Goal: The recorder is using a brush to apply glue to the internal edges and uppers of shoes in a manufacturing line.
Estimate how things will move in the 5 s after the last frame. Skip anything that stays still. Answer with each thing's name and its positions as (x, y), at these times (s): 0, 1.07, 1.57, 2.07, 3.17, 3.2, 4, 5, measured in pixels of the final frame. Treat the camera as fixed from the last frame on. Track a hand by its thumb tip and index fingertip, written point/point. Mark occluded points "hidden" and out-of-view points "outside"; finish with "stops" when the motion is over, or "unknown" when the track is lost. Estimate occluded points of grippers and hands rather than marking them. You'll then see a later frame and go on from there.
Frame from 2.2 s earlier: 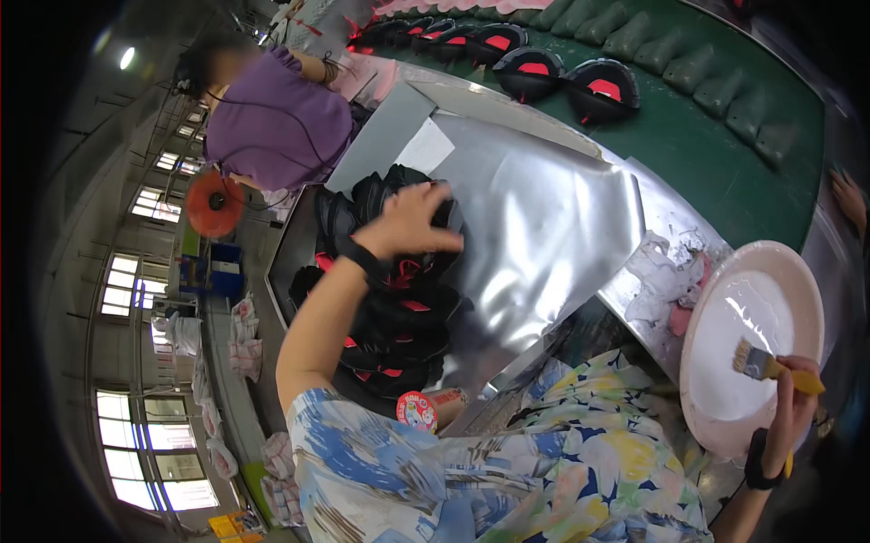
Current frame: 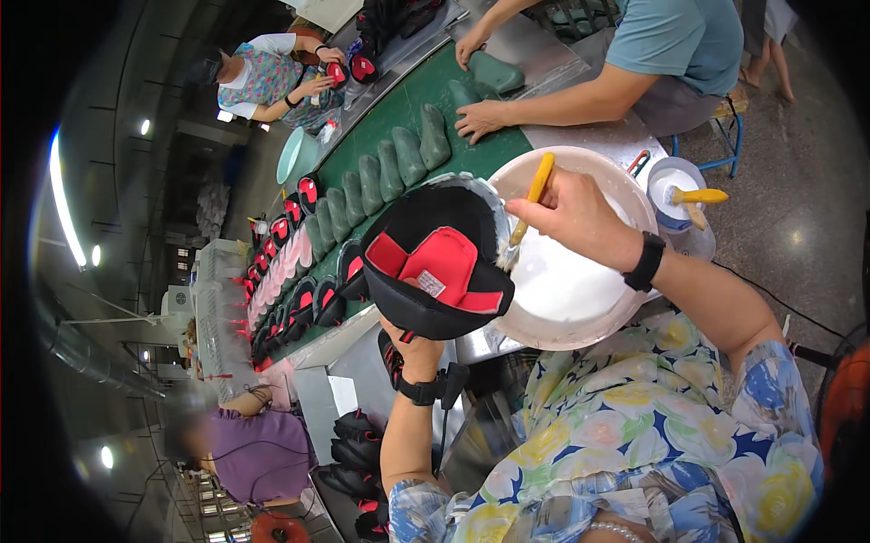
yellow-handled glue brush: (527, 210) (483, 288) (533, 220) (550, 240) (603, 229) (602, 228) (565, 256) (550, 210)
black shoe upper with red lining: (435, 262) (503, 333) (491, 312) (446, 297) (362, 254) (365, 256) (357, 268) (357, 268)
black shoe upper with red lining: (394, 358) (394, 358) (394, 358) (394, 358) (394, 358) (394, 358) (378, 346) (462, 226)
left hand: (423, 300)/(398, 279) (465, 288)/(470, 259) (446, 294)/(448, 271) (400, 294)/(405, 272) (367, 273)/(354, 265) (370, 275)/(358, 268) (380, 347)/(378, 331) (417, 244)/(421, 225)
right hand: (513, 208)/(535, 206) (470, 301)/(469, 281) (523, 241)/(526, 228) (542, 264)/(545, 245) (604, 229)/(604, 216) (603, 226)/(604, 215) (562, 265)/(564, 255) (535, 210)/(552, 213)

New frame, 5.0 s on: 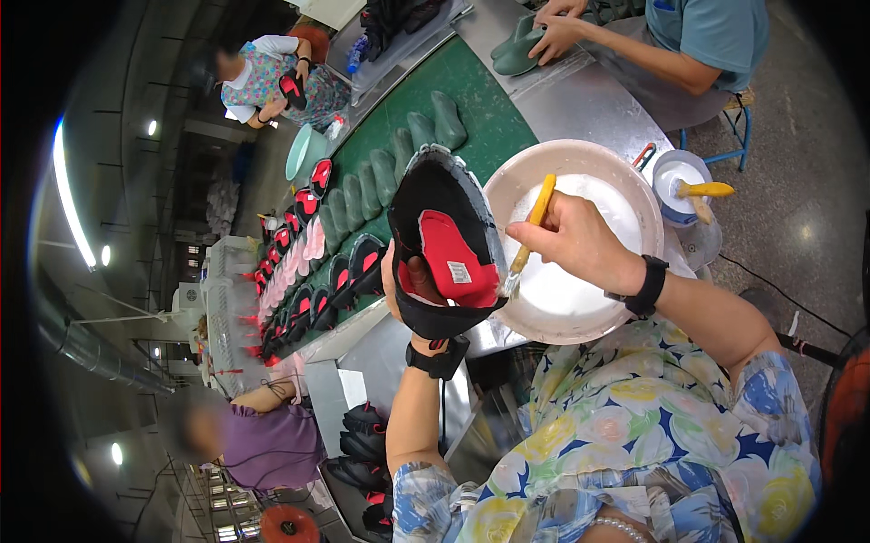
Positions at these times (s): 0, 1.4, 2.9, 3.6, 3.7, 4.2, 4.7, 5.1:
yellow-handled glue brush: (531, 228) (527, 247) (601, 239) (548, 250) (547, 267) (527, 177) (554, 191) (542, 237)
black shoe upper with red lining: (446, 244) (488, 314) (373, 254) stops
black shoe upper with red lining: hidden hidden (359, 426) (440, 332) (443, 334) (448, 294) (469, 255) (453, 251)
left hand: (407, 258)/(412, 237) (443, 310)/(455, 280) (377, 435)/(372, 424) (451, 352)/(450, 324) (450, 348)/(455, 326) (410, 285)/(405, 257) (434, 258)/(448, 230) (427, 253)/(445, 226)
right hand: (515, 230)/(536, 230) (529, 262)/(527, 246) (601, 232)/(601, 225) (546, 258)/(552, 246) (551, 280)/(555, 266) (524, 195)/(531, 180) (540, 190)/(561, 186) (530, 231)/(543, 236)

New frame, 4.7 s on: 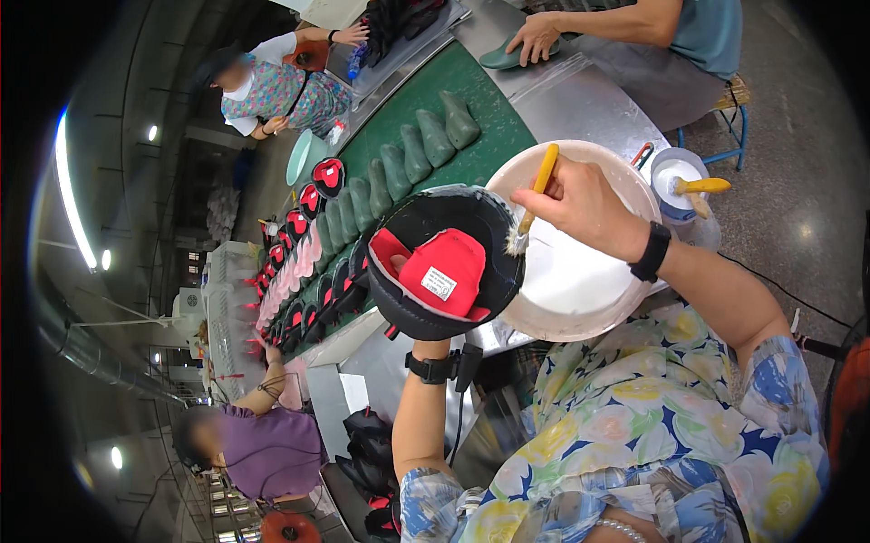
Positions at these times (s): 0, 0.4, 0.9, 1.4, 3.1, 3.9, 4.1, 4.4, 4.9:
yellow-handled glue brush: (533, 198) (522, 244) (484, 289) (528, 232) (611, 197) (602, 241) (589, 258) (615, 228) (562, 262)
black shoe upper with red lining: (446, 263) (428, 263) (497, 344) (486, 324) (369, 260) (376, 256) stops
black shoe upper with red lining: hidden hidden hidden hidden hidden (369, 358) (455, 343) (472, 343) (425, 345)
left hand: (417, 267)/(431, 239) (411, 262)/(429, 236) (445, 293)/(468, 269) (442, 286)/(464, 263) (390, 285)/(380, 280) (365, 388)/(349, 380) (430, 374)/(422, 366) (447, 370)/(444, 344) (393, 349)/(392, 333)
right hand: (518, 197)/(541, 192) (508, 239)/(524, 244) (482, 305)/(476, 290) (519, 244)/(528, 233) (617, 187)/(614, 182) (603, 237)/(600, 229) (590, 252)/(590, 243) (610, 223)/(613, 217) (570, 273)/(567, 259)

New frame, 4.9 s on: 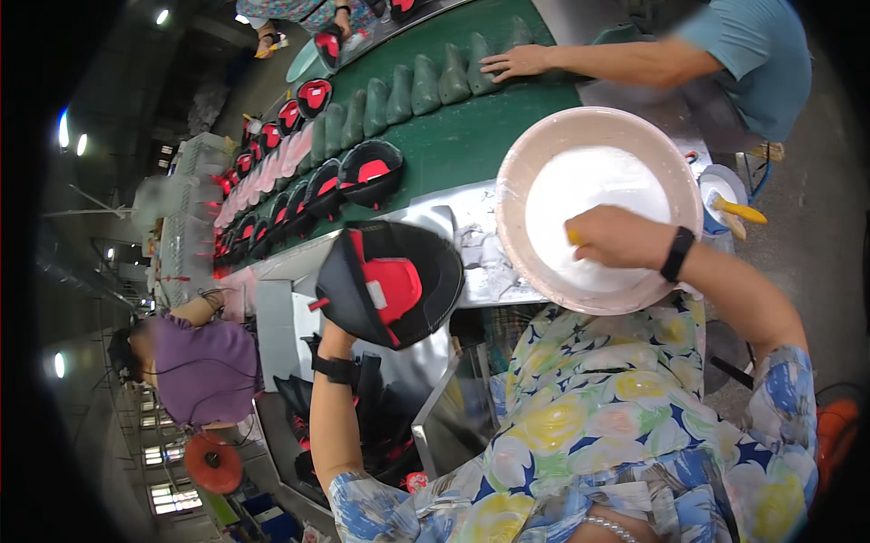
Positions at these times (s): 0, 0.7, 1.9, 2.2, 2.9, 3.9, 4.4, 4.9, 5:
yellow-handled glue brush: (574, 238) (622, 133) (550, 275) (570, 237) (576, 231) (623, 179) (674, 200) (652, 200) (649, 209)
black shoe upper with red lining: (390, 284) (654, 170) (681, 304) (589, 287) (596, 261) (511, 207) (391, 139) (385, 161) (385, 161)
left hand: (354, 280)/(357, 263) (418, 198)/(438, 160) (523, 237)/(547, 222) (537, 285)/(537, 234) (535, 265)/(540, 236) (430, 214)/(433, 200) (404, 179)/(392, 165) (356, 359)/(338, 342) (346, 366)/(339, 353)
right hand: (578, 252)/(579, 237) (605, 145)/(624, 136) (553, 281)/(542, 269) (567, 241)/(563, 228) (574, 247)/(572, 229) (619, 193)/(631, 180) (676, 198)/(677, 192) (653, 195)/(655, 189) (650, 208)/(651, 200)

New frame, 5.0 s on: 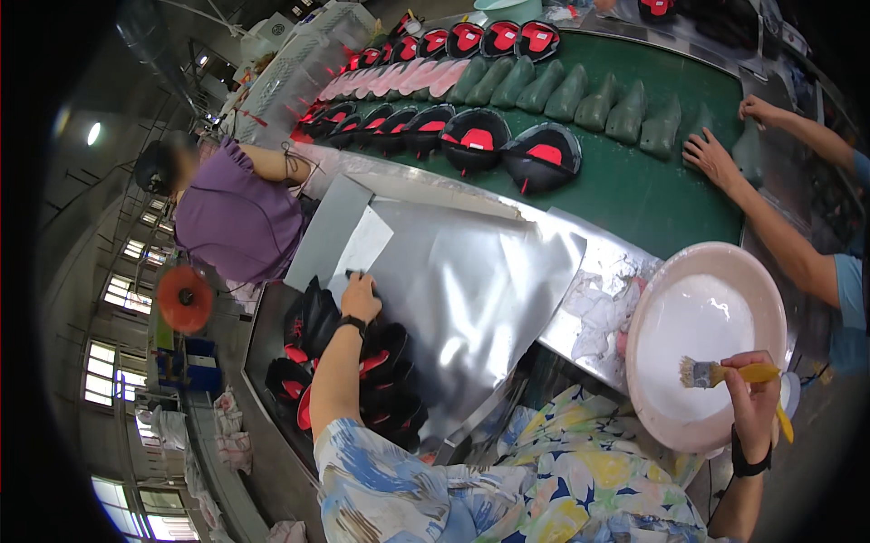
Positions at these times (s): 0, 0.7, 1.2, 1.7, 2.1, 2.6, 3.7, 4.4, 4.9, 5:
yellow-handled glue brush: (727, 373) (740, 361) (705, 357) (779, 312) (778, 320) (736, 340) (741, 338) (773, 365) (748, 363) (754, 355)
black shoe upper with red lining: hidden (525, 300) (401, 233) (643, 306) (690, 306) (698, 271) (665, 391) (613, 223) (605, 180) (605, 180)
left hand: (372, 299)/(373, 284) (471, 314)/(499, 273) (380, 243)/(372, 220) (579, 225)/(603, 201) (643, 280)/(667, 264) (678, 285)/(698, 278) (640, 340)/(660, 317) (559, 220)/(570, 204) (522, 183)/(511, 161) (520, 186)/(527, 163)
right hand: (730, 374)/(734, 367) (746, 357)/(744, 359) (695, 370)/(704, 361) (767, 322)/(772, 310) (774, 321)/(776, 319) (740, 333)/(729, 336) (729, 352)/(738, 340) (767, 367)/(772, 364) (748, 363)/(753, 360) (754, 353)/(758, 353)

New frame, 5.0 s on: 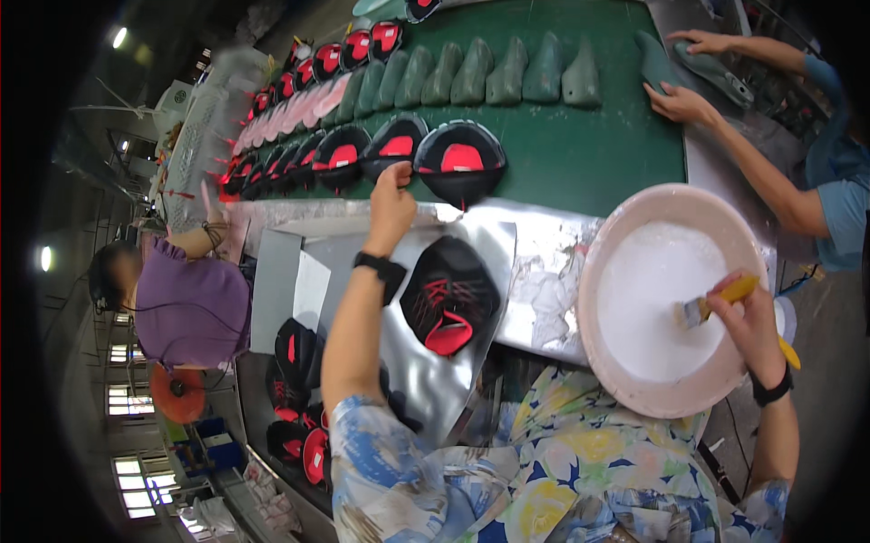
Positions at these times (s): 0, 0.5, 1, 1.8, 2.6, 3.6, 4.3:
yellow-handled glue brush: (714, 301) (670, 317) (748, 260) (709, 316) (686, 415) (731, 322) (714, 334)
black shoe upper with red lining: (450, 297) (425, 290) (579, 290) (557, 232) (598, 380) hidden hidden
left hand: (410, 200)/(410, 173) (413, 282)/(410, 256) (556, 283)/(574, 232) (567, 275)/(565, 223) (631, 323)/(644, 295) unknown
right hand: (713, 299)/(719, 296) (659, 334)/(668, 324) (734, 280)/(745, 263) (712, 315)/(701, 310) (683, 404)/(695, 398) (713, 338)/(730, 329) (704, 343)/(717, 332)

